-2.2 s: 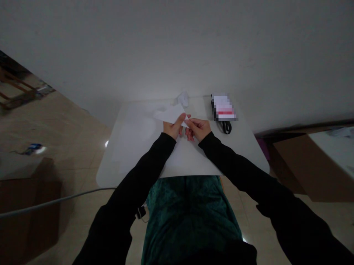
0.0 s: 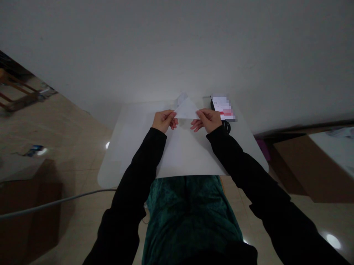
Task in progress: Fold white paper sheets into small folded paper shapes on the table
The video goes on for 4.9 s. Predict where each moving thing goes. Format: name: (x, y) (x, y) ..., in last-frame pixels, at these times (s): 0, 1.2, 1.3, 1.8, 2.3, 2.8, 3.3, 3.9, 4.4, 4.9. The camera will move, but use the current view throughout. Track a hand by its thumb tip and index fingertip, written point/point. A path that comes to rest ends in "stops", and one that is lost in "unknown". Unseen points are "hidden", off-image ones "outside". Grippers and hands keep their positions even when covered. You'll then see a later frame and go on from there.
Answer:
folded white paper: (187, 110) (181, 109) (181, 109) (182, 112) (179, 115) (181, 116) (178, 113) (177, 111) (181, 110) (183, 116)
left hand: (179, 111)/(177, 118) (165, 99)/(175, 101) (164, 99)/(176, 105) (170, 104)/(177, 110) (163, 103)/(172, 118) (163, 105)/(173, 124) (173, 106)/(177, 102) (184, 114)/(182, 104) (186, 116)/(182, 104) (184, 118)/(184, 106)
right hand: (195, 110)/(195, 116) (191, 114)/(191, 122) (191, 115)/(190, 122) (188, 116)/(190, 125) (186, 119)/(186, 126) (189, 116)/(189, 126) (187, 117)/(191, 126) (185, 117)/(183, 126) (184, 123)/(185, 120) (185, 123)/(185, 119)

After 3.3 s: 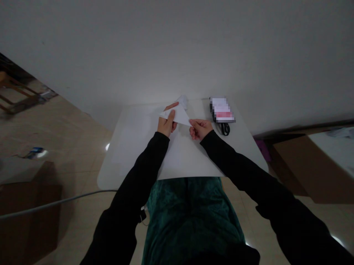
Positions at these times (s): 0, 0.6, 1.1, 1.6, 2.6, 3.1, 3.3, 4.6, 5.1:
folded white paper: (178, 114) (177, 112) (181, 112) (183, 118) (186, 123) (182, 118) (184, 117) (184, 125) (183, 123)
left hand: (173, 107)/(177, 104) (183, 116)/(181, 105) (186, 117)/(182, 106) (183, 119)/(183, 108) (181, 119)/(185, 114) (187, 118)/(181, 110) (190, 122)/(183, 112) (182, 114)/(174, 112) (189, 118)/(184, 115)
right hand: (187, 118)/(191, 127) (185, 119)/(183, 128) (184, 124)/(185, 122) (184, 124)/(185, 121) (193, 119)/(186, 117) (189, 127)/(186, 113) (191, 120)/(193, 109) (189, 118)/(189, 121) (189, 120)/(187, 120)

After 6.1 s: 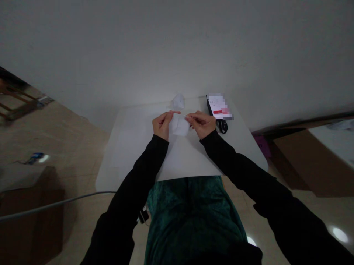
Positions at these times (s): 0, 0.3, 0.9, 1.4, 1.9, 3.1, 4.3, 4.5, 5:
folded white paper: (180, 124) (182, 123) (188, 126) (184, 114) (181, 117) (186, 123) (186, 111) (186, 112) (182, 120)
left hand: (173, 112)/(178, 114) (180, 114)/(179, 116) (187, 120)/(188, 121) (179, 113)/(179, 120) (183, 115)/(179, 127) (189, 122)/(182, 134) (185, 116)/(183, 127) (185, 115)/(183, 126) (178, 114)/(179, 123)
right hand: (186, 117)/(185, 119) (187, 116)/(187, 118) (191, 114)/(192, 116) (181, 118)/(185, 124) (185, 117)/(186, 128) (190, 113)/(191, 121) (194, 109)/(194, 120) (191, 110)/(193, 120) (187, 114)/(189, 122)

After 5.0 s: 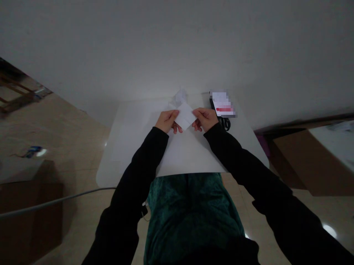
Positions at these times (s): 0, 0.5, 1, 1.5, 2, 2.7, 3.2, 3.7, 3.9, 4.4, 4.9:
folded white paper: (185, 116) (185, 113) (189, 109) (187, 108) (186, 109) (185, 113) (189, 116) (185, 117) (184, 127) (187, 145) (186, 144)
left hand: (181, 109)/(181, 119) (182, 108)/(180, 119) (181, 107)/(179, 114) (178, 106)/(174, 108) (175, 106)/(172, 113) (184, 109)/(181, 119) (183, 110)/(185, 113) (181, 116)/(178, 110) (182, 131)/(181, 129) (188, 157)/(187, 147) (185, 153)/(185, 149)
right hand: (190, 110)/(191, 117) (192, 109)/(193, 114) (195, 105)/(198, 120) (194, 107)/(196, 121) (193, 108)/(196, 123) (182, 122)/(191, 130) (194, 110)/(194, 116) (190, 115)/(190, 108) (189, 136)/(191, 116) (194, 154)/(191, 144) (192, 153)/(191, 146)

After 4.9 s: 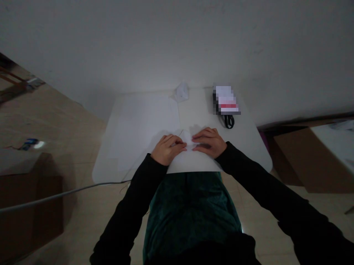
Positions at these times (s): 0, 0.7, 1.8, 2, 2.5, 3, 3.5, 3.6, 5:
left hand: (185, 150)/(186, 146) (180, 142)/(175, 144) (178, 141)/(187, 139) (177, 141)/(188, 138) (176, 141)/(187, 137) (176, 141)/(187, 139) (176, 141)/(186, 138) (176, 141)/(188, 139) (174, 144)/(187, 142)
right hand: (193, 150)/(192, 144) (192, 138)/(195, 140) (195, 137)/(198, 139) (195, 136)/(198, 139) (195, 136)/(198, 138) (196, 136)/(199, 138) (195, 136)/(198, 138) (195, 136)/(198, 138) (204, 145)/(193, 141)

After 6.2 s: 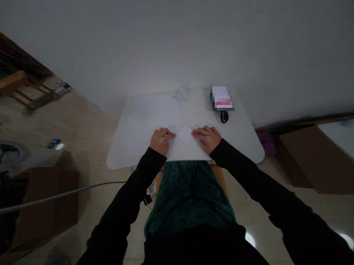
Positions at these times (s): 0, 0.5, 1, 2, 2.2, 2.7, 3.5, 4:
folded white paper: (184, 135) (186, 133) (186, 129) (183, 125) (186, 132) (187, 134) stops
left hand: (167, 137)/(175, 138) (186, 133)/(180, 130) (185, 130)/(182, 129) (179, 127)/(172, 113) (181, 138)/(185, 138) (184, 136)/(183, 139) (185, 132)/(181, 137) (187, 134)/(188, 132)
right hand: (201, 138)/(191, 134) (199, 139)/(191, 135) (190, 134)/(199, 128) (188, 128)/(186, 128) (191, 134)/(189, 138) (193, 135)/(194, 136) (192, 132)/(198, 136) (192, 133)/(198, 136)

